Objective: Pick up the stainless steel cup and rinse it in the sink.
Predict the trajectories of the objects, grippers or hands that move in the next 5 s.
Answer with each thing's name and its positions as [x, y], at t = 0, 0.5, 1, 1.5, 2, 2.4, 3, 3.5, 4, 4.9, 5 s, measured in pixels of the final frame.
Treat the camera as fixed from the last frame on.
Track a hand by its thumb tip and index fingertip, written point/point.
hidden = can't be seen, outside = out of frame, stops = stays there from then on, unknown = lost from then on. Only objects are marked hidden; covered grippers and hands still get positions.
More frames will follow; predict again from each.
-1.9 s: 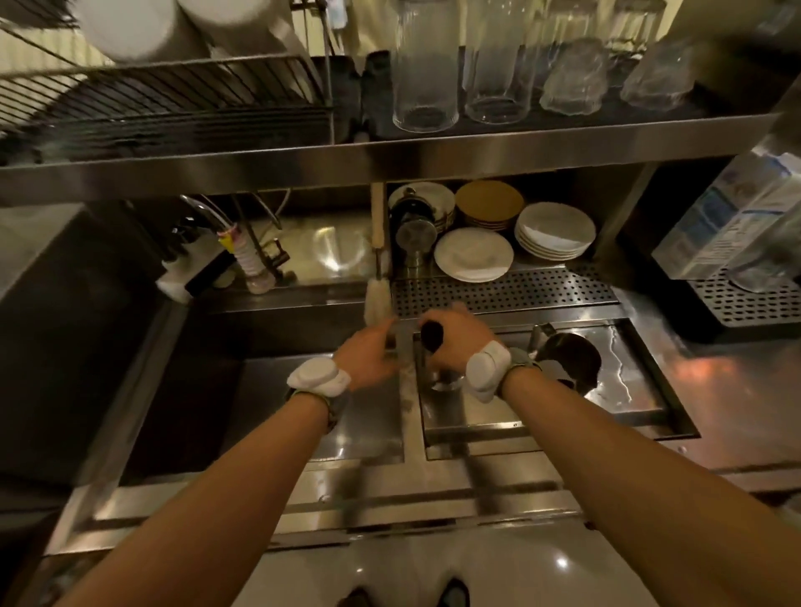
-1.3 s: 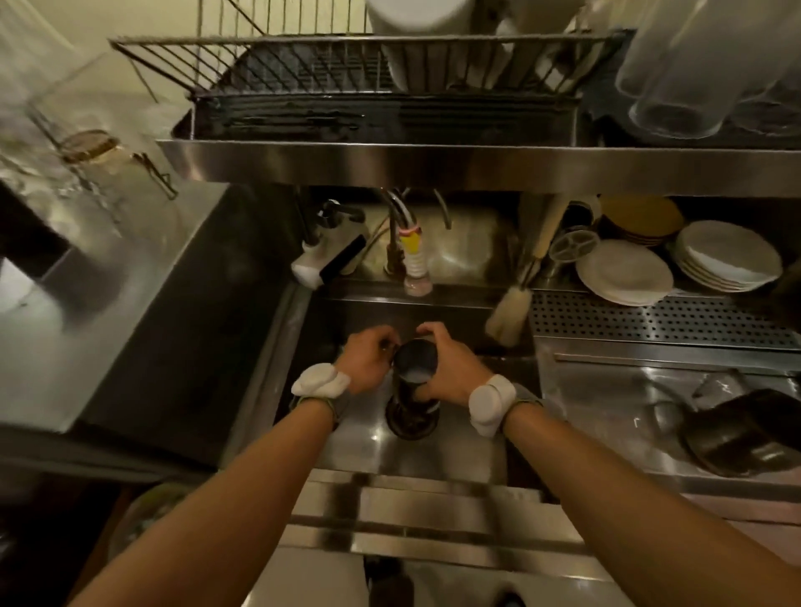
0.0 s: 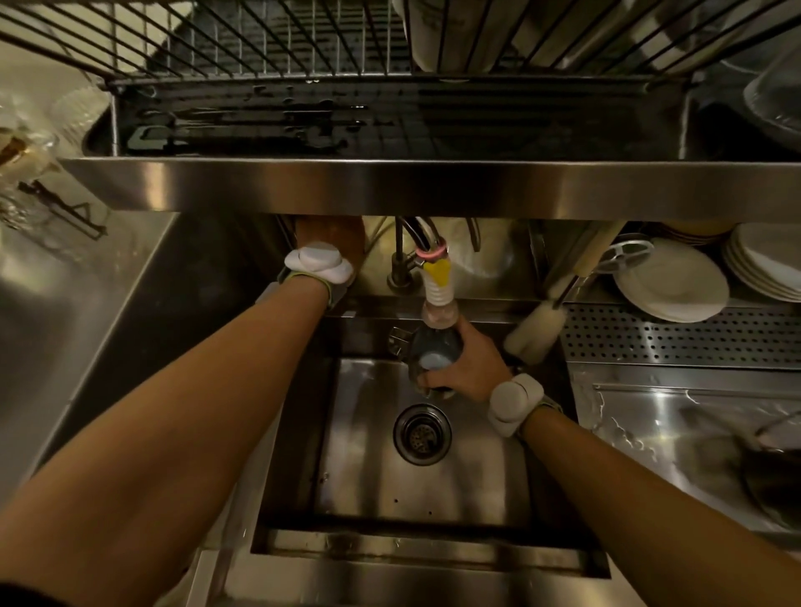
stainless steel cup with handle: [433, 357] [435, 357] [438, 347] [427, 354] [432, 351] [447, 354] [437, 350] [411, 359] [376, 348] [433, 367] [439, 367]
right hand: [417, 379]/[431, 322] [419, 379]/[433, 323] [421, 362]/[433, 302] [419, 373]/[424, 320] [424, 369]/[429, 313] [429, 368]/[436, 305] [426, 367]/[432, 309] [438, 388]/[450, 314] [448, 378]/[468, 305] [421, 379]/[436, 318] [423, 378]/[437, 319]

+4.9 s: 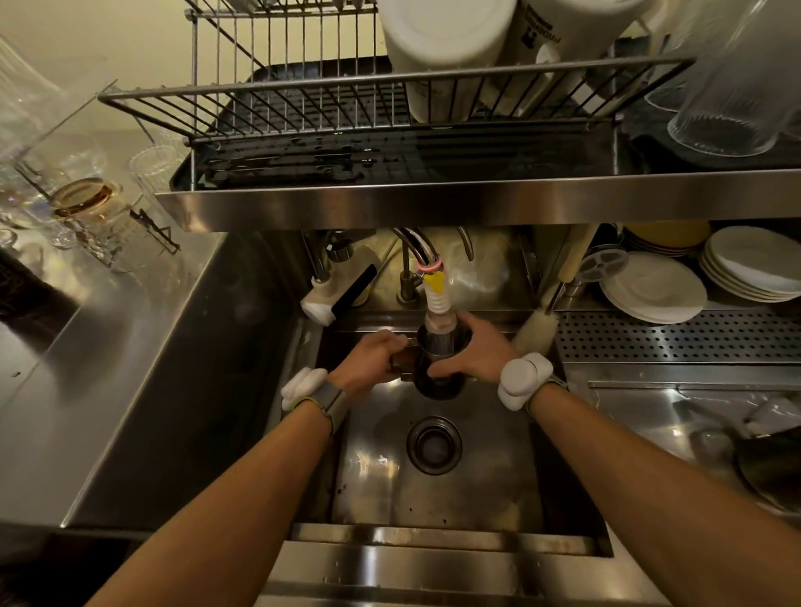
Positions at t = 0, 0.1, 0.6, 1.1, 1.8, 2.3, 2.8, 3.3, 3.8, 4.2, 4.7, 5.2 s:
stainless steel cup with handle: [439, 363] [445, 363] [440, 356] [442, 353] [436, 357] [442, 351] [411, 372] [384, 340] [430, 364] [443, 343] stops
left hand: [405, 336]/[412, 348] [396, 331]/[406, 349] [373, 323]/[377, 344] [371, 317]/[375, 339] [376, 321]/[381, 344] [398, 323]/[404, 341] [412, 357]/[398, 364] [400, 348]/[395, 344] [412, 348]/[414, 355] [380, 313]/[389, 325] [378, 317]/[385, 342] [375, 325]/[380, 350]
right hand: [429, 374]/[440, 323] [431, 374]/[441, 324] [430, 365]/[438, 313] [432, 361]/[437, 309] [431, 366]/[435, 316] [431, 361]/[437, 309] [451, 398]/[458, 333] [450, 389]/[458, 336] [441, 391]/[457, 317] [429, 367]/[441, 311] [434, 360]/[444, 303] [435, 360]/[443, 305]

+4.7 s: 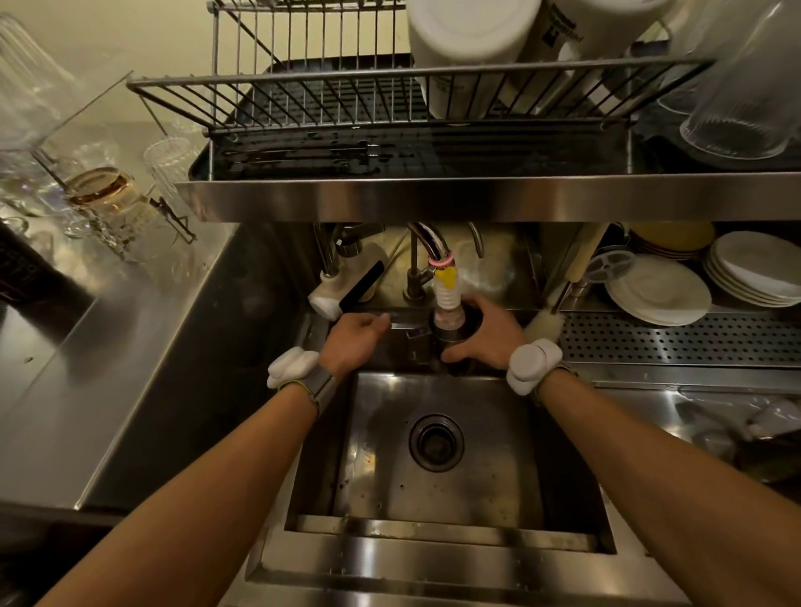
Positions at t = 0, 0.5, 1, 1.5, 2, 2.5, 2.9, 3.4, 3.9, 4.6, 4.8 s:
stainless steel cup with handle: [456, 337] [457, 339] [458, 348] [445, 346] [408, 357] [396, 331] [444, 361] [455, 341] [457, 346] [441, 336] [448, 334]
left hand: [386, 313]/[393, 338] [383, 321]/[387, 345] [388, 316]/[397, 338] [417, 323]/[423, 344] [413, 349]/[403, 352] [409, 343]/[401, 341] [420, 346]/[427, 353] [380, 306]/[388, 329] [378, 305]/[387, 331] [375, 310]/[380, 339] [374, 310]/[381, 339]
right hand: [442, 357]/[452, 301] [442, 357]/[451, 303] [444, 363]/[451, 307] [436, 362]/[446, 307] [464, 386]/[468, 327] [458, 379]/[464, 322] [444, 381]/[453, 319] [442, 355]/[451, 303] [446, 360]/[449, 304] [436, 354]/[441, 299] [439, 351]/[445, 295]

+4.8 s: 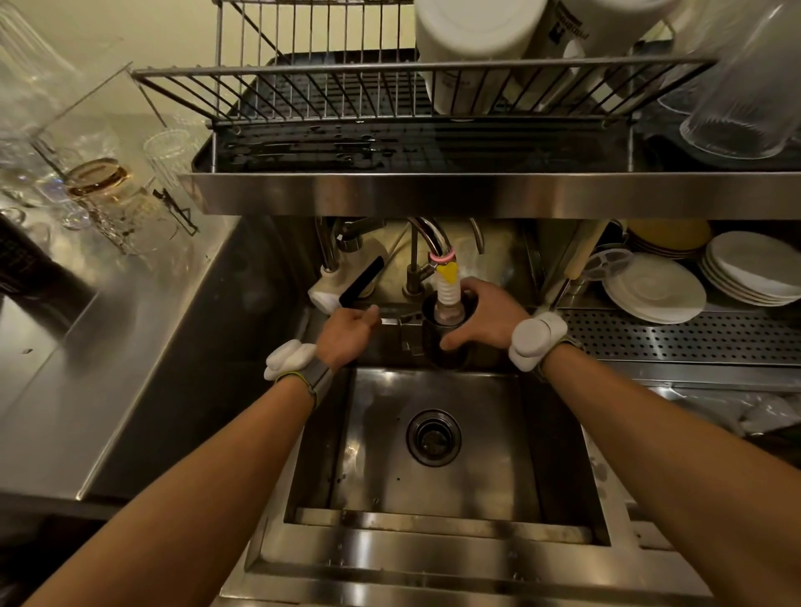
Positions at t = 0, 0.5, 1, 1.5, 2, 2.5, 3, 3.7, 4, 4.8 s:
stainless steel cup with handle: [448, 329] [449, 332] [441, 348] [400, 323] [398, 304] [445, 356] [457, 338] [397, 334] [406, 331] [446, 373]
left hand: [375, 305]/[381, 334] [379, 301]/[385, 329] [421, 328]/[426, 341] [409, 341]/[403, 334] [415, 328]/[417, 310] [424, 333]/[429, 346] [385, 297]/[407, 324] [412, 364]/[408, 358] [422, 359]/[418, 358] [403, 331]/[420, 356]
right hand: [439, 345]/[446, 291] [444, 348]/[447, 292] [441, 367]/[450, 308] [458, 373]/[470, 317] [458, 370]/[468, 318] [437, 371]/[463, 312] [439, 353]/[464, 304] [468, 400]/[489, 353] [463, 400]/[475, 355] [435, 380]/[442, 356]

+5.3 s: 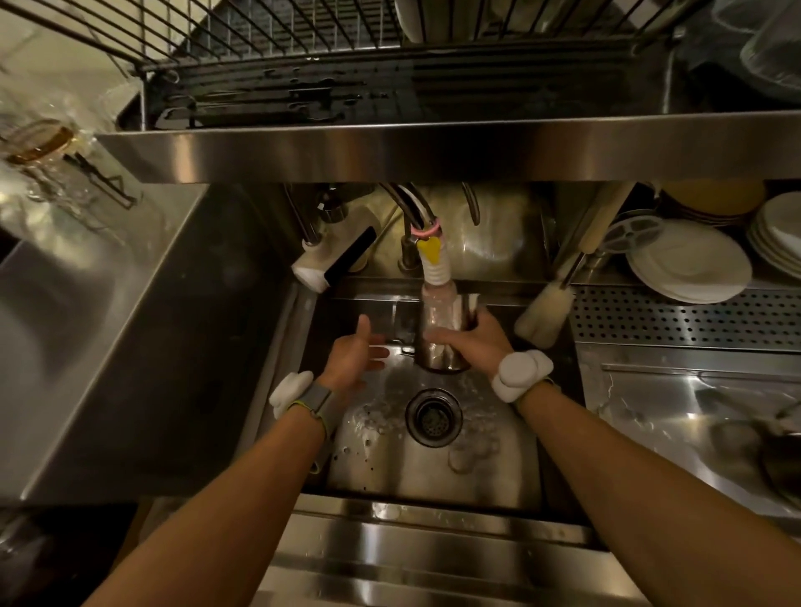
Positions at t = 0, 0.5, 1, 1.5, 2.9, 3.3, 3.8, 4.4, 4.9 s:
stainless steel cup with handle: [444, 334] [445, 346] [431, 357] [440, 342] [441, 343] [430, 329] [446, 339] [408, 343] [410, 338]
left hand: [361, 314]/[388, 336] [375, 320]/[402, 334] [434, 342]/[444, 350] [378, 361]/[393, 356] [441, 351]/[437, 343] [384, 315]/[402, 333] [375, 313]/[403, 338] [423, 329]/[418, 345] [433, 321]/[416, 342]
right hand: [424, 334]/[447, 307] [435, 339]/[458, 329] [441, 332]/[427, 336] [455, 313]/[445, 326] [441, 341]/[470, 325] [433, 332]/[460, 318] [442, 337]/[473, 320] [418, 357]/[434, 325] [434, 329]/[437, 326]

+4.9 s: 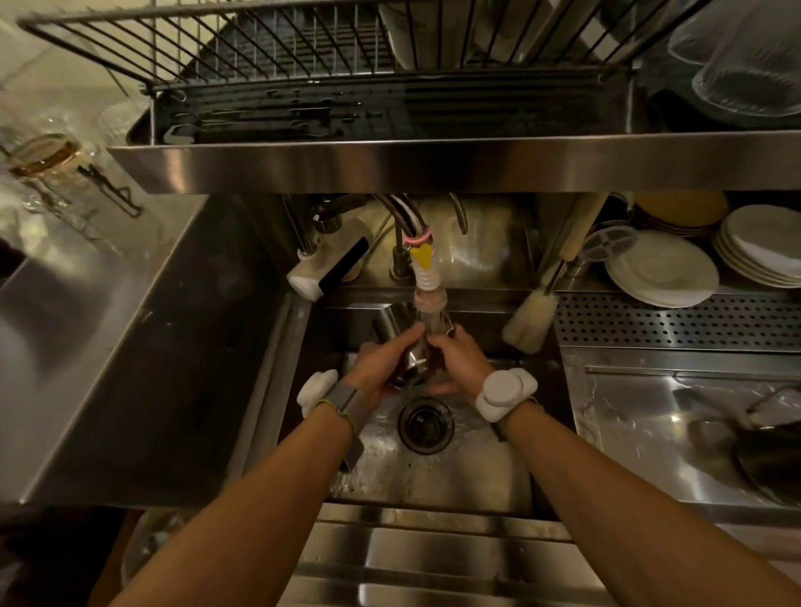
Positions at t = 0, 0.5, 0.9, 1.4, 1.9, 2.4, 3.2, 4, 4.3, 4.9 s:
stainless steel cup with handle: [403, 343] [428, 349] [421, 356] [436, 325] [430, 331] [441, 346] [429, 344] [426, 340] [431, 340] [435, 348]
left hand: [425, 326]/[408, 347] [454, 324]/[414, 342] [366, 310]/[393, 344] [366, 312]/[382, 338] [396, 315]/[400, 331] [402, 330]/[409, 330] [403, 317]/[415, 340] [366, 331]/[372, 357] [359, 335]/[366, 360] [371, 323]/[385, 343]
right hand: [426, 334]/[429, 331] [452, 328]/[460, 320] [398, 368]/[415, 346] [415, 321]/[440, 309] [424, 324]/[431, 319] [441, 330]/[436, 342] [408, 371]/[441, 311] [398, 364]/[432, 314] [405, 364]/[438, 314] [413, 343]/[438, 317]

